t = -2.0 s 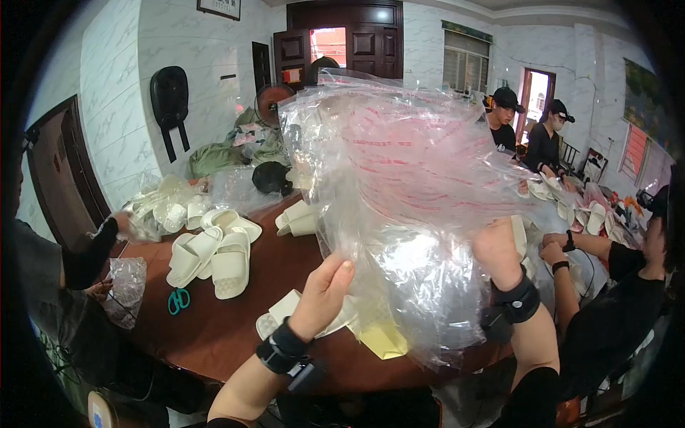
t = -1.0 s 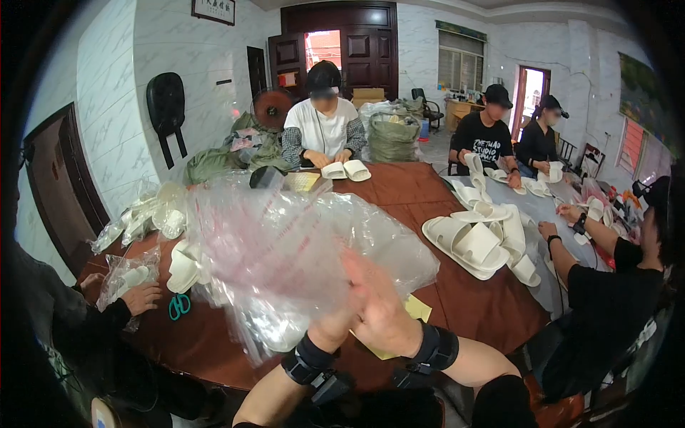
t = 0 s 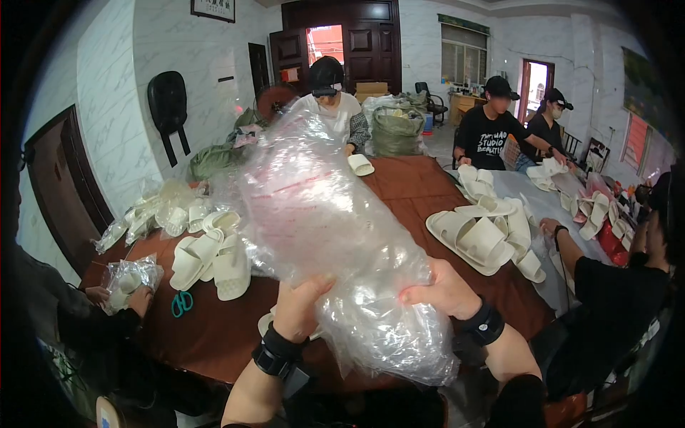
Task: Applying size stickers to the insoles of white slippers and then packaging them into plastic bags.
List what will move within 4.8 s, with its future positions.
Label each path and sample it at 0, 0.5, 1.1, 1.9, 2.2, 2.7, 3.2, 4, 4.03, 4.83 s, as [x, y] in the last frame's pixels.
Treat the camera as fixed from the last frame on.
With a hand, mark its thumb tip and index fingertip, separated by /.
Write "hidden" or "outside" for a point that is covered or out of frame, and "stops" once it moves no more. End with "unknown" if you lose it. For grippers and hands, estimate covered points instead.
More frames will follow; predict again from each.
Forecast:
bundle of clear plastic bags: [337, 246] [519, 203] [566, 242] [562, 252] [560, 243] hidden hidden hidden hidden hidden
white slipper, size 38: [268, 324] [268, 324] [268, 324] [268, 324] [268, 324] [268, 324] [268, 324] [268, 324] [302, 310] [303, 311]
left hand: [330, 279]/[328, 256] [290, 315]/[292, 304] [255, 343]/[255, 337] [251, 346]/[252, 342] [248, 347]/[249, 343] [249, 347]/[251, 341] [253, 348]/[253, 341] [259, 348]/[261, 342] stops
right hand: [405, 299]/[396, 269] [545, 223]/[538, 217] [574, 249]/[567, 248] [574, 257]/[571, 250] [576, 256]/[575, 247] [585, 253]/[580, 254] [544, 247]/[540, 244] [370, 295]/[368, 296] [369, 294]/[368, 296] [365, 295]/[357, 290]

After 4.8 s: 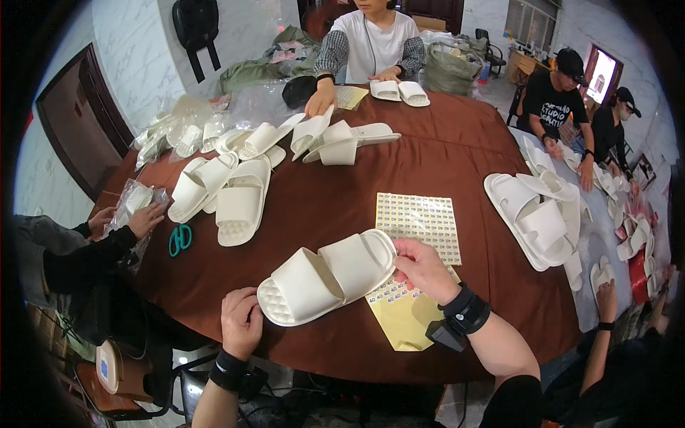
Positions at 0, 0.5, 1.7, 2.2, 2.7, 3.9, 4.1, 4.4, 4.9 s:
white slipper, size 38: [312, 285] [312, 285] [313, 285] [312, 282] [313, 282] [300, 279] [273, 283] [244, 302] [301, 285]
white slipper, size 38: [349, 269] [348, 269] [348, 269] [349, 268] [348, 267] [344, 266] [374, 258] [403, 288] [367, 288]
left hand: [256, 307]/[259, 300] [256, 308]/[258, 300] [256, 307]/[259, 300] [256, 307]/[258, 299] [256, 306]/[258, 298] [247, 296]/[253, 284] [205, 289]/[210, 277] [186, 268]/[193, 260] [284, 228]/[288, 221]
right hand: [395, 260]/[386, 250] [393, 261]/[386, 252] [393, 260]/[386, 252] [394, 260]/[389, 252] [392, 260]/[388, 252] [404, 261]/[390, 245] [431, 235]/[415, 220] [442, 221]/[427, 211] [373, 225]/[365, 221]

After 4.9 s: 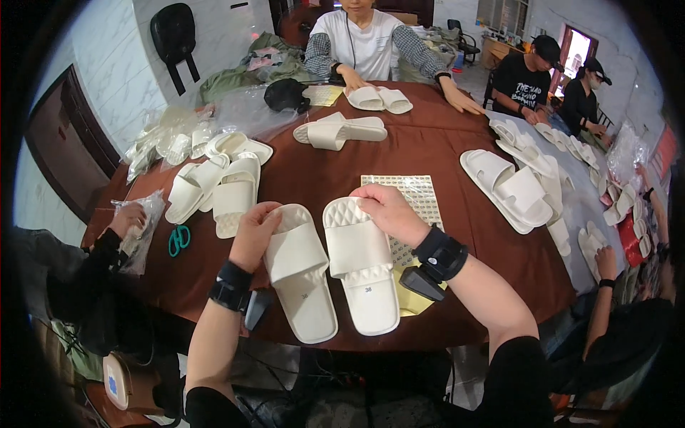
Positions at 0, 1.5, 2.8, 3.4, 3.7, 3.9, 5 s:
left hand: [279, 215]/[282, 209] [372, 336]/[377, 311] unknown
right hand: [360, 202]/[352, 201] [383, 277]/[371, 272] stops

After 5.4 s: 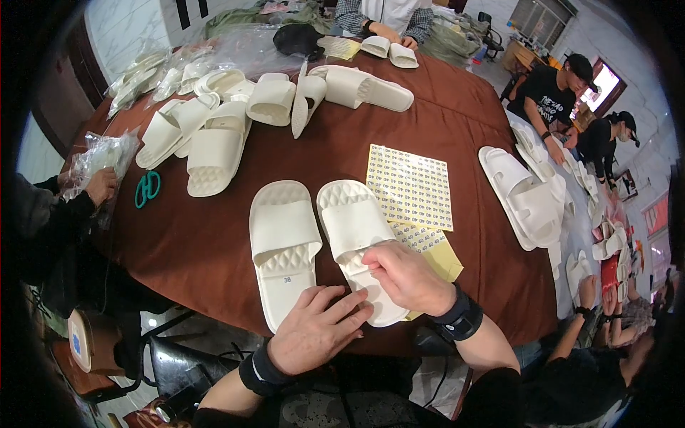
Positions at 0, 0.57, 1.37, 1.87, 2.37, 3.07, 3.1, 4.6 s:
white slipper, size 38: [285, 251] [285, 251] [285, 251] [285, 251] [285, 251] [285, 251] [285, 251] [264, 240]
white slipper, size 38: [360, 246] [360, 246] [360, 246] [360, 246] [360, 246] [360, 246] [360, 246] [386, 206]
right hand: [378, 268]/[370, 258] [379, 271]/[369, 261] [391, 280]/[389, 275] [392, 277]/[392, 270] [393, 283]/[393, 271] [400, 276]/[399, 270] [399, 275]/[399, 269] [431, 189]/[428, 184]

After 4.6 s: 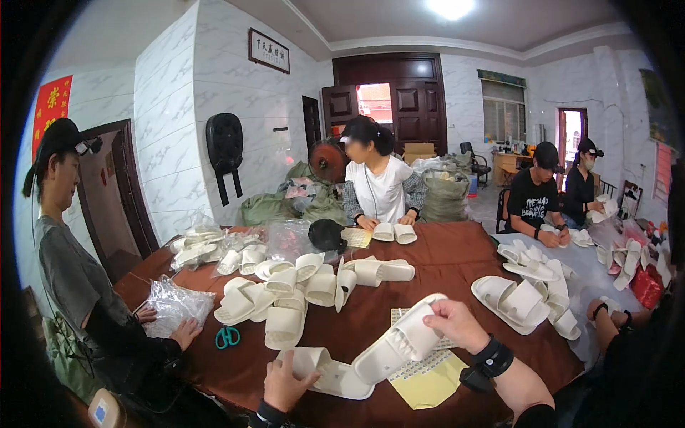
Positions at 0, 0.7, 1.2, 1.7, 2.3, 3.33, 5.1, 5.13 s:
white slipper, size 38: [324, 374] [326, 382] [316, 378] [386, 336] [493, 314] [527, 295] stops
white slipper, size 38: [401, 340] [355, 369] [334, 372] [404, 324] [502, 304] [532, 285] stops
left hand: [318, 376]/[292, 352] [312, 393]/[303, 373] [302, 395]/[299, 380] [303, 392]/[303, 376] [322, 400]/[325, 387] outside/[205, 427] outside/[256, 409] outside/[257, 405]
right hand: [425, 323]/[425, 321] [381, 363]/[388, 358] [348, 376]/[346, 367] [436, 330]/[431, 324] [524, 310]/[524, 311] [548, 289]/[551, 275] [552, 381]/[557, 374] [552, 380]/[557, 372]

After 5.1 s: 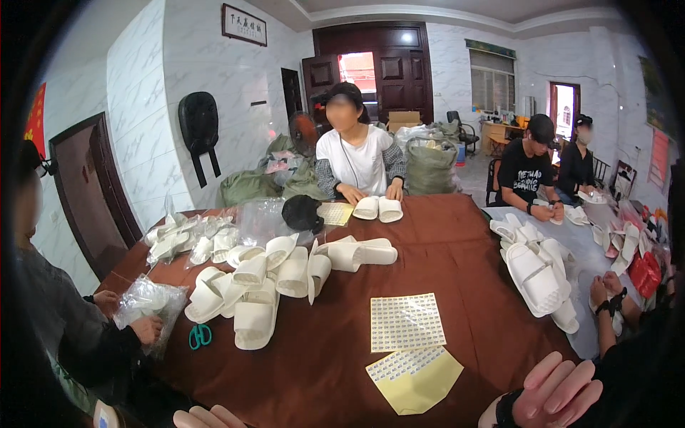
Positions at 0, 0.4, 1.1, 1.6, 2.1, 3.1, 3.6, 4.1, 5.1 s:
white slipper, size 40: [255, 318] [255, 318] [254, 316] [263, 312] [260, 353] [339, 376] [312, 368] [278, 396] [161, 424]
white slipper, size 40: [259, 295] [259, 295] [257, 296] [263, 294] [276, 325] [360, 338] [349, 330] [382, 348] [375, 354]
left hand: outside [203, 357]/[210, 348] [249, 326]/[248, 319] [257, 335]/[260, 330] [250, 373]/[259, 358] [297, 394]/[311, 388] [282, 396]/[290, 385] [225, 369]/[240, 366] [149, 416]/[141, 405]
right hand: outside/[560, 424] [541, 414]/[556, 394] [521, 390]/[529, 382] [540, 388]/[545, 381] [527, 352]/[532, 348] [391, 301]/[380, 293] [386, 299]/[377, 286] [390, 305]/[379, 302] [380, 313]/[368, 311]

